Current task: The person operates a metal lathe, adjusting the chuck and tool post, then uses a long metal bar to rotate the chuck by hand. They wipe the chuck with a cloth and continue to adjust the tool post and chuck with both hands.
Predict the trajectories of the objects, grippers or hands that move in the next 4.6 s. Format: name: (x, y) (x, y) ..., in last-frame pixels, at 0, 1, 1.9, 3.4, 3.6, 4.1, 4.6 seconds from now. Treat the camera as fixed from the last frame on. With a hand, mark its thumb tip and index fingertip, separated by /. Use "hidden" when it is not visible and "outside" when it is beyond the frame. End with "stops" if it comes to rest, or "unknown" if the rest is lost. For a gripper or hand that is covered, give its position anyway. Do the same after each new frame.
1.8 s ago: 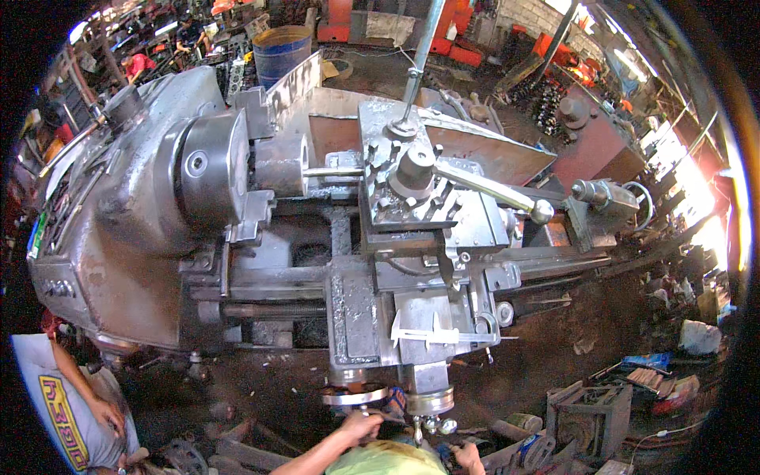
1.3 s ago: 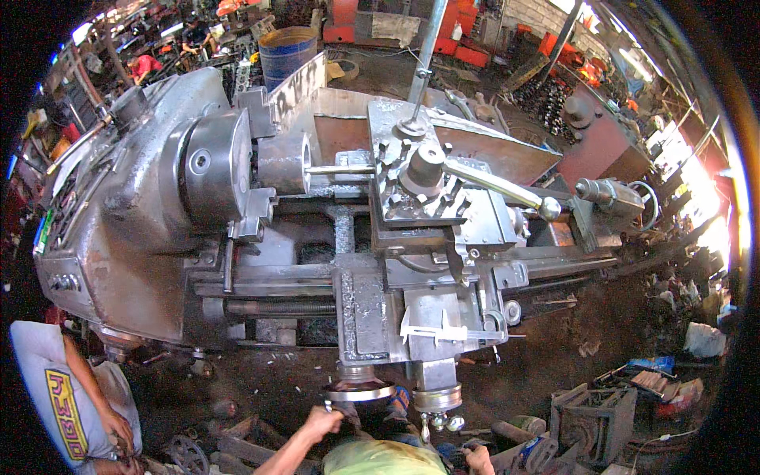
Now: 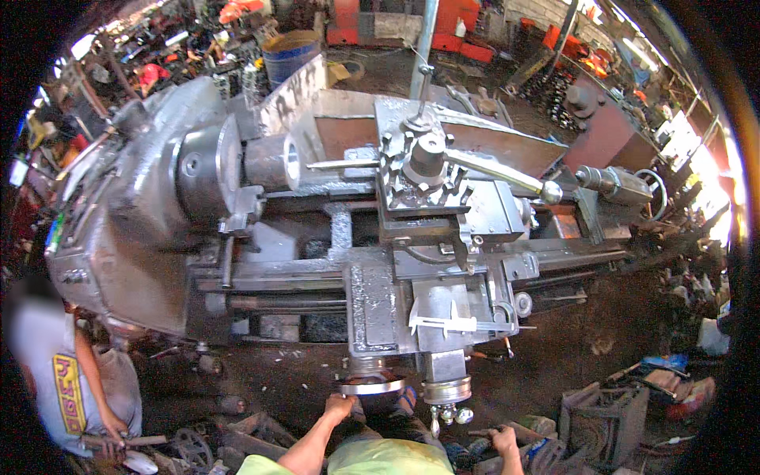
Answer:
steel vernier caliper: (458, 324) (458, 324) (458, 324) (458, 324) (458, 324) (460, 314) (479, 317)
lathe carriage with tool post: (427, 235) (445, 248) stops
left hand: (356, 395)/(353, 399) (323, 463)/(315, 462) (332, 456)/(322, 454) (289, 435)/(288, 434) (288, 435)/(284, 433) (307, 396)/(305, 386) (392, 392)/(383, 347)
right hand: (490, 431)/(494, 427) (471, 397)/(474, 396) (457, 402)/(463, 400) (394, 379)/(397, 354) (425, 383)/(426, 367) (484, 331)/(485, 303) (444, 352)/(441, 328)

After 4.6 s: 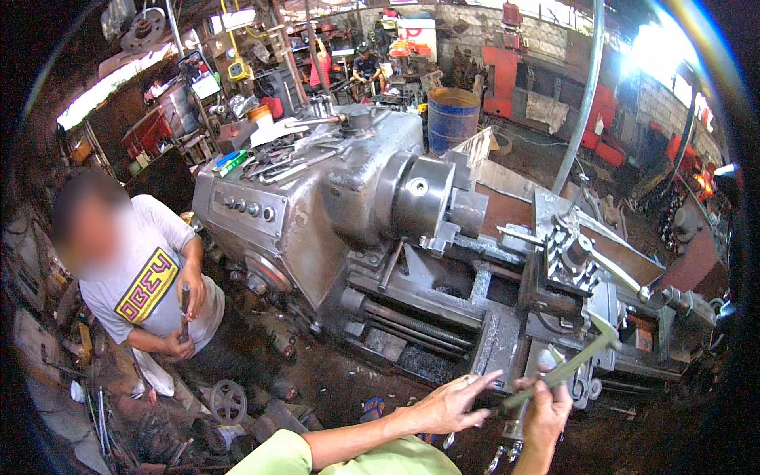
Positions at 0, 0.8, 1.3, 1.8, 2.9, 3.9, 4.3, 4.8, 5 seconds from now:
steel vernier caliper: (568, 366) (246, 177) (268, 146) hidden (298, 168) stops
left hand: (482, 409)/(494, 370) (241, 199)/(234, 186) (268, 149)/(270, 138) (305, 193)/(299, 183) (305, 201)/(302, 195) (306, 211)/(304, 207) stops
right hand: (536, 385)/(540, 367) (447, 393)/(461, 379) (503, 429)/(511, 423) (484, 468)/(495, 471) (508, 463)/(514, 470) (498, 470)/outside (493, 463)/(502, 469) (519, 463)/(523, 470) (488, 462)/(497, 468)

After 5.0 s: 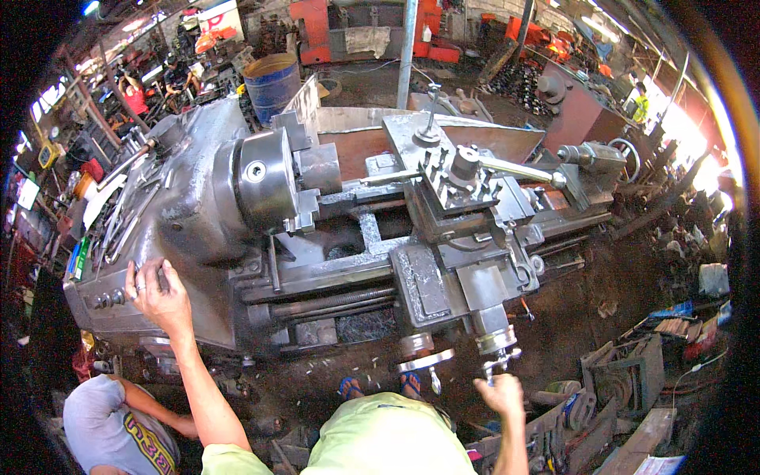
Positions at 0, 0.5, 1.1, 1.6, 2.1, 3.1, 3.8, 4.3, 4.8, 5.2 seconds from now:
T-handle chuck key: (274, 264) (274, 264) (282, 266) (285, 272) (304, 277) (238, 145) (264, 106) (254, 102) (243, 99) (245, 99)
left hand: (161, 263)/(157, 260) (236, 277)/(232, 271) (286, 247)/(277, 251) (283, 243)/(285, 244) (303, 281)/(309, 264) (248, 152)/(236, 143) (285, 94)/(277, 88) unknown
right hand: (481, 381)/(493, 379) (493, 371)/(503, 376) (546, 332)/(557, 327) (504, 153)/(516, 169) (504, 151)/(514, 166) (501, 150)/(512, 165) (504, 150)/(524, 145) (511, 151)/(521, 134) stops

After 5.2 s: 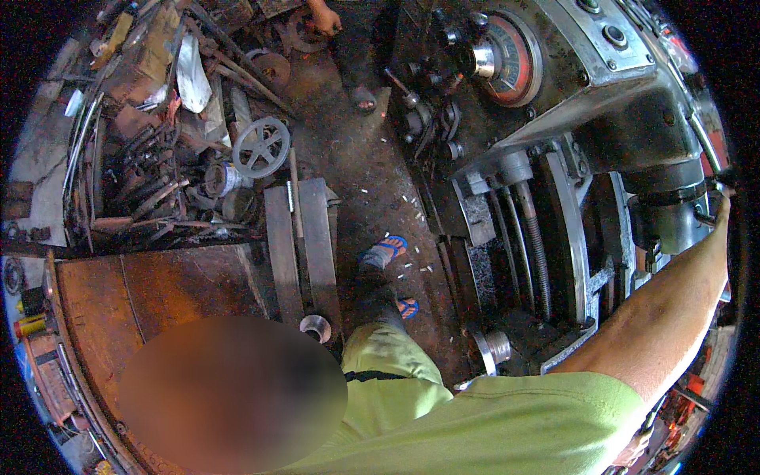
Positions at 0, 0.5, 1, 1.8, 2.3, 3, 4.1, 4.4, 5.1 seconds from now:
T-handle chuck key: (720, 180) (721, 182) (722, 185) (711, 210) (709, 206) (709, 206) (631, 228) (569, 246) (730, 211)
left hand: (731, 220)/(727, 206) (731, 219)/(725, 207) (730, 220)/(723, 208) (715, 246)/(724, 214) unknown

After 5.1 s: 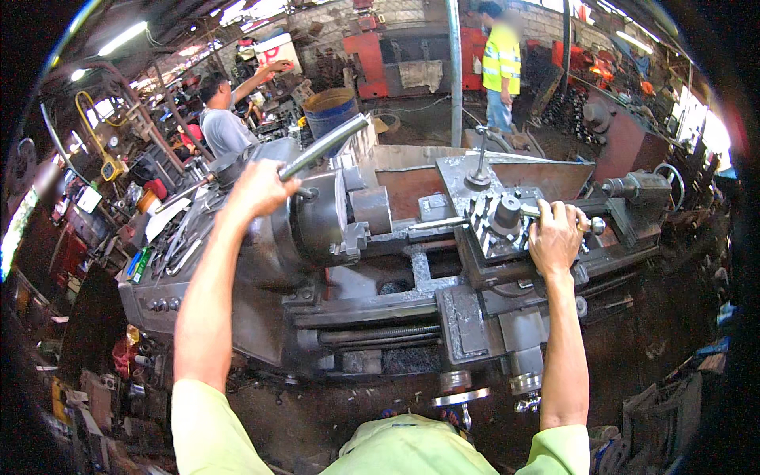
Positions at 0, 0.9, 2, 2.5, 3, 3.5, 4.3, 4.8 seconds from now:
T-handle chuck key: (291, 169) hidden hidden (253, 146) (285, 154) (284, 163) stops
long steel extension pipe: hidden hidden hidden outside outside (532, 408) (157, 243) (177, 214)
right hand: (538, 221)/(543, 202) (433, 423)/(433, 412) outside outside outside (459, 441)/(477, 412) (442, 348)/(444, 335) (430, 224)/(436, 209)

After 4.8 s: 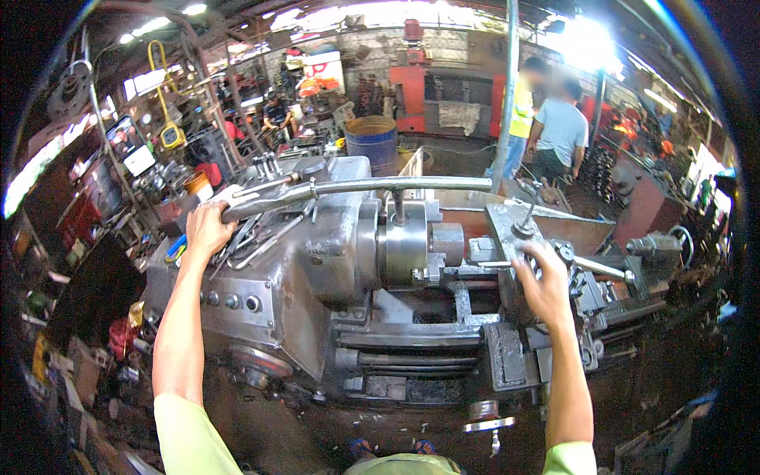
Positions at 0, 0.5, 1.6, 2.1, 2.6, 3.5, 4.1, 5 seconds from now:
T-handle chuck key: (398, 184) (403, 182) (395, 176) (396, 171) stops
long steel extension pipe: (261, 204) (270, 200) (267, 202) (269, 194) (263, 198) (270, 196) (270, 198) (276, 224)
left hand: (231, 222)/(225, 205) (246, 222)/(233, 213) (230, 220)/(221, 203) (230, 215)/(219, 198) (223, 221)/(209, 205) (229, 225)/(216, 209) (229, 227)/(215, 215) (223, 260)/(212, 250)
right hand: (517, 263)/(521, 251) (472, 163)/(481, 165) (466, 146)/(470, 144) (469, 139)/(472, 140) (467, 134)/(468, 132) (457, 131)/(459, 128) (454, 131)/(457, 127) (438, 127)/(440, 124)

